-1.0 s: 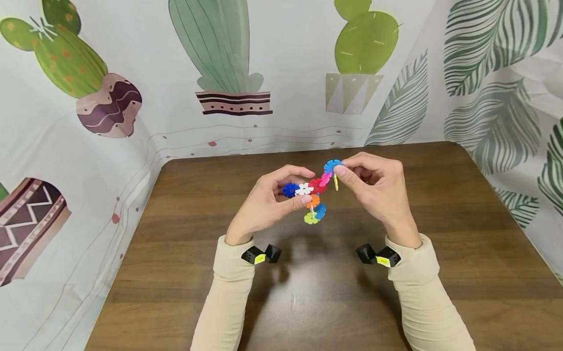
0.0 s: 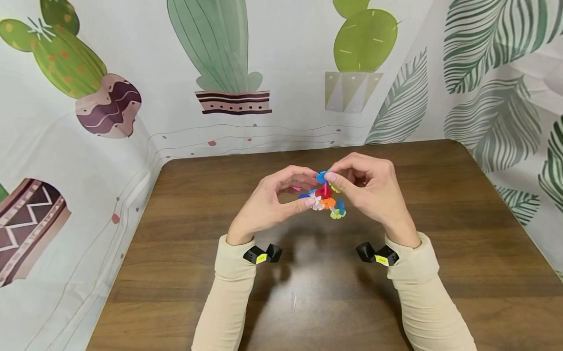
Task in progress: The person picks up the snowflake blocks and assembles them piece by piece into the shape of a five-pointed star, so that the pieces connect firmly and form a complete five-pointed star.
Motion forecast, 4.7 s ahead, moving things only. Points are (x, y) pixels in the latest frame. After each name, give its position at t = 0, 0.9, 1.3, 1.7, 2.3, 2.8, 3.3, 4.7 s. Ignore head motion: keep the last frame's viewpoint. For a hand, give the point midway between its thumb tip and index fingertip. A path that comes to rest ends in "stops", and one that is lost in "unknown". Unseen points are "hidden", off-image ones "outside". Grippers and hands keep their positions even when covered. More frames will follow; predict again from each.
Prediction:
multicolored snowflake block chain: (324, 197) (319, 197) (322, 197) (320, 197) (312, 194) (294, 187) stops
left hand: (319, 190) (319, 192) (320, 193) (322, 194) (313, 188) (292, 177) (290, 178) (287, 173)
right hand: (329, 179) (329, 172) (325, 178) (323, 180) (333, 169) (331, 169) (325, 175) (318, 196)

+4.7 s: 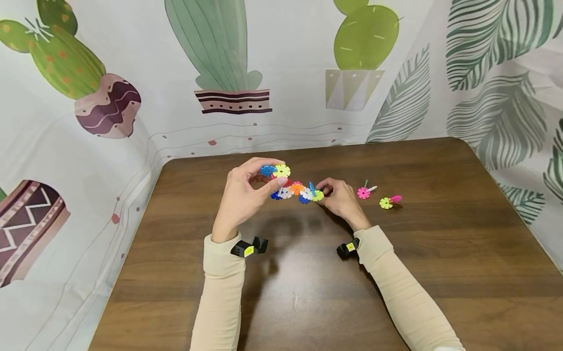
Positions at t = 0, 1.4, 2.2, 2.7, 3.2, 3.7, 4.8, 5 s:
multicolored snowflake block chain: (291, 185) (290, 186) (291, 186) (292, 187) (293, 188) (296, 191) (301, 194) (302, 194)
light blue snowflake block: hidden (321, 173) (317, 170) (317, 170) (314, 172) (310, 175) (308, 179) (308, 179)
left hand: (287, 173) (286, 175) (287, 175) (289, 175) (290, 176) (294, 178) (299, 181) (300, 182)
right hand: (319, 195) (322, 171) (321, 169) (320, 170) (318, 171) (315, 175) (310, 179) (311, 179)

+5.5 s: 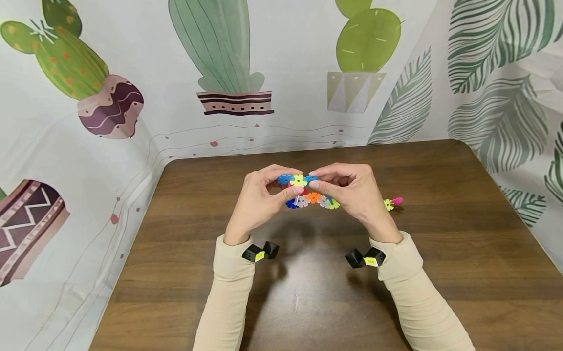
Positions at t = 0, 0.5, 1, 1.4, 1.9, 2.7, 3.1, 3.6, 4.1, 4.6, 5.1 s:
multicolored snowflake block chain: (307, 194) (307, 194) (301, 189) (307, 193) (309, 195) (309, 195) (308, 196) (313, 195) stops
light blue snowflake block: (311, 180) (311, 180) (321, 175) (316, 182) (314, 183) (314, 182) (314, 182) (313, 185) (312, 185) (312, 189) (308, 186)
right hand: (313, 181) (313, 181) (322, 174) (316, 181) (313, 184) (319, 180) (322, 187) (321, 187) (319, 188) (347, 173) (372, 165)

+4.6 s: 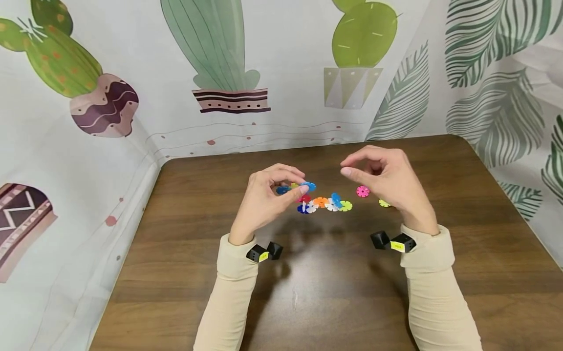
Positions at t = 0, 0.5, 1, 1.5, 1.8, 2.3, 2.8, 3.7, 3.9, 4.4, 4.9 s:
pink, green and white snowflake cluster: (363, 191) (363, 191) (363, 191) (363, 191) (363, 190) (364, 189) (363, 188) (361, 167) (357, 166) (351, 168) (333, 177)
right hand: (344, 170) (370, 162) (371, 168) (371, 181) (369, 186) (363, 189) (364, 185) (361, 166) (359, 166) (356, 173) (336, 182)

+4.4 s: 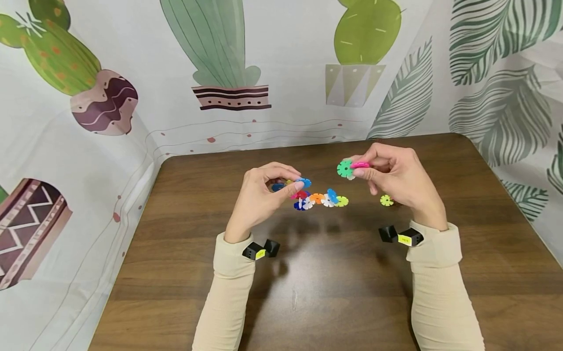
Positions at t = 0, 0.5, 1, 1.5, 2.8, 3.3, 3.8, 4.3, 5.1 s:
multicolored snowflake block chain: (309, 197) (314, 200) (313, 204) (313, 205) (312, 208) (306, 208) (297, 208) stops
light blue snowflake block: (304, 183) (309, 186) (310, 189) (310, 190) (311, 195) (304, 195) (295, 196) stops
pink, green and white snowflake cluster: (352, 169) (334, 178) (327, 183) (327, 184) (326, 183) (317, 180) (306, 184) stops
left hand: (304, 184) (307, 187) (310, 191) (311, 193) (314, 191) (305, 190) (294, 192) stops
right hand: (357, 173) (337, 181) (331, 186) (331, 188) (327, 185) (326, 177) (312, 187) (308, 194) (357, 183)

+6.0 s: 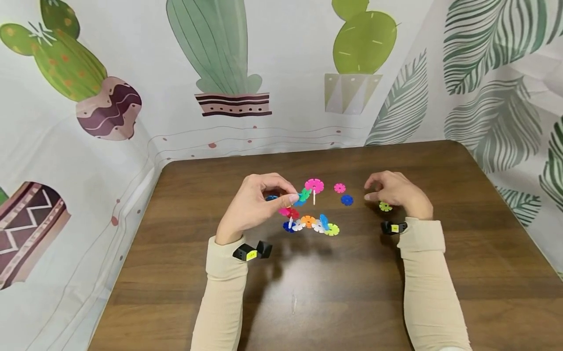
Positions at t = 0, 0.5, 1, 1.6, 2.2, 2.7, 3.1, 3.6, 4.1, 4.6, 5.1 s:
multicolored snowflake block chain: (303, 214) (304, 212) (306, 212) (306, 206) (304, 199) (304, 199) (306, 201) (302, 211) (303, 206) stops
light blue snowflake block: (299, 202) (298, 200) (299, 198) (296, 192) (293, 185) (292, 185) (296, 187) (290, 200) (291, 193) stops
pink, green and white snowflake cluster: (311, 190) (309, 186) (309, 185) (300, 176) (291, 169) (291, 168) (299, 171) (292, 181) (288, 176) stops
dark blue snowflake block: (347, 200) (349, 203) (350, 205) (349, 181) (369, 178) (367, 182) (369, 182) (365, 186) (366, 184) (365, 169) (353, 164)
left hand: (298, 199) (297, 197) (298, 195) (293, 191) (288, 186) (288, 186) (291, 183) (291, 179) (284, 177) stops
right hand: (366, 194) (351, 202) (353, 207) (357, 186) (349, 186) (346, 193) (346, 193) (343, 201) (345, 198) (360, 170) (352, 168)

